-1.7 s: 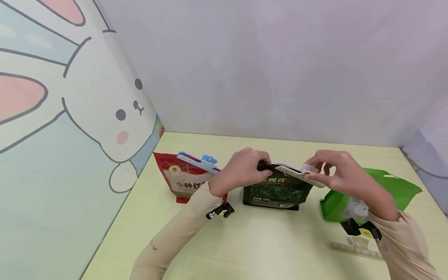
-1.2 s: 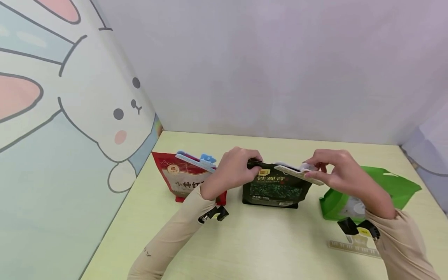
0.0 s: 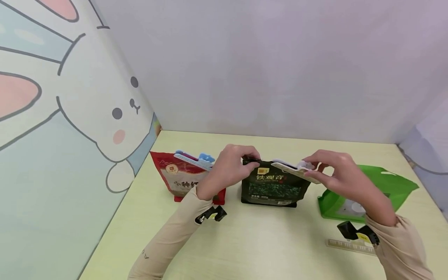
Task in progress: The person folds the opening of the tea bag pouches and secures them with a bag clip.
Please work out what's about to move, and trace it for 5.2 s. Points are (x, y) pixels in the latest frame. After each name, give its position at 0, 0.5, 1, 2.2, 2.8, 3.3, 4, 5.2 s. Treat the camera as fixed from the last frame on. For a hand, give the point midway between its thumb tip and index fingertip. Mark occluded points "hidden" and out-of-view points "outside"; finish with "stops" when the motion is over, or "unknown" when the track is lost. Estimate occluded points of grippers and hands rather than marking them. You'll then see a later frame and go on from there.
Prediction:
left hand: (261, 164) (261, 164) (262, 164) (294, 151) (318, 151) (338, 156) (354, 164) (380, 171)
right hand: (308, 172) (307, 171) (308, 172) (334, 170) (356, 167) (378, 171) (393, 173) (400, 181)

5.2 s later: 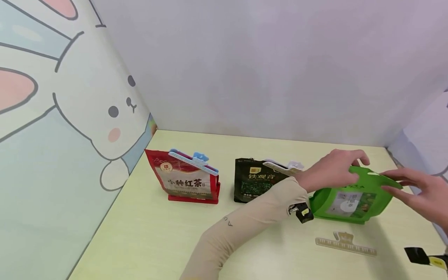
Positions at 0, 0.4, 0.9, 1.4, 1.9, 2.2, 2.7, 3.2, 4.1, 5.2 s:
left hand: (368, 173) (371, 175) (377, 174) (380, 175) (383, 179) (384, 181) (387, 182) (380, 179) (379, 183) (379, 183)
right hand: (387, 183) (392, 185) (393, 185) (397, 186) (398, 185) (400, 188) (401, 188) (399, 187) (396, 187) (390, 189)

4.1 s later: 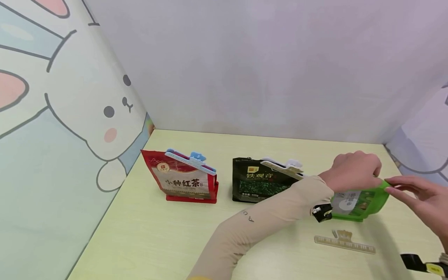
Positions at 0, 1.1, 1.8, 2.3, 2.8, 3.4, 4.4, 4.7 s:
right hand: (395, 185) (388, 186) (383, 184) (389, 188) (390, 186) (393, 187) (391, 186) (391, 185)

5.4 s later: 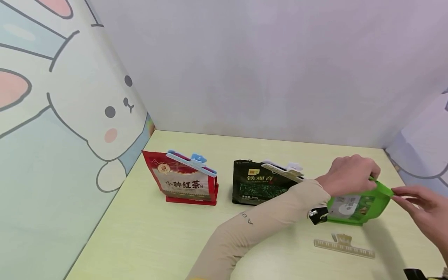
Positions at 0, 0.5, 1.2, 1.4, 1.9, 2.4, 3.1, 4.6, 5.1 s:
right hand: (400, 195) (404, 206) (386, 219) (381, 223) (372, 226) (363, 229) (351, 234) (340, 244) (342, 248)

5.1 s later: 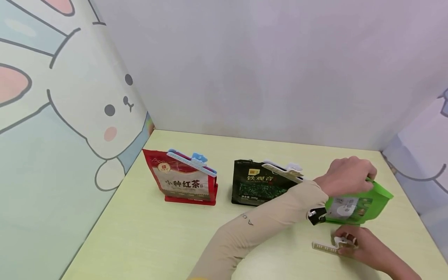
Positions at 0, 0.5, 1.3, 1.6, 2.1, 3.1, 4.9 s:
white bag clip: (341, 247) (343, 245) (353, 239) (358, 237) (366, 232) (383, 222) hidden
right hand: (340, 248) (347, 250) (360, 245) (366, 242) (377, 238) (395, 227) unknown

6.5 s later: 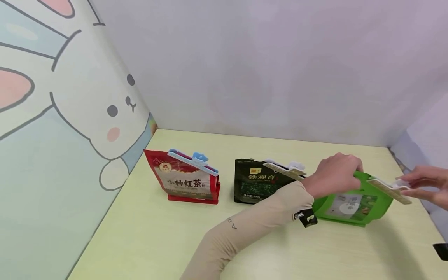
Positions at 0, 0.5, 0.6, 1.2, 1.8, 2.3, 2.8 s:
white bag clip: (391, 189) (388, 187) (386, 186) (385, 185) (384, 183) (384, 182) hidden
left hand: (362, 183) (357, 183) (355, 182) (354, 178) stops
right hand: (403, 191) (401, 188) (400, 188) (396, 185) (396, 184) (393, 182) unknown

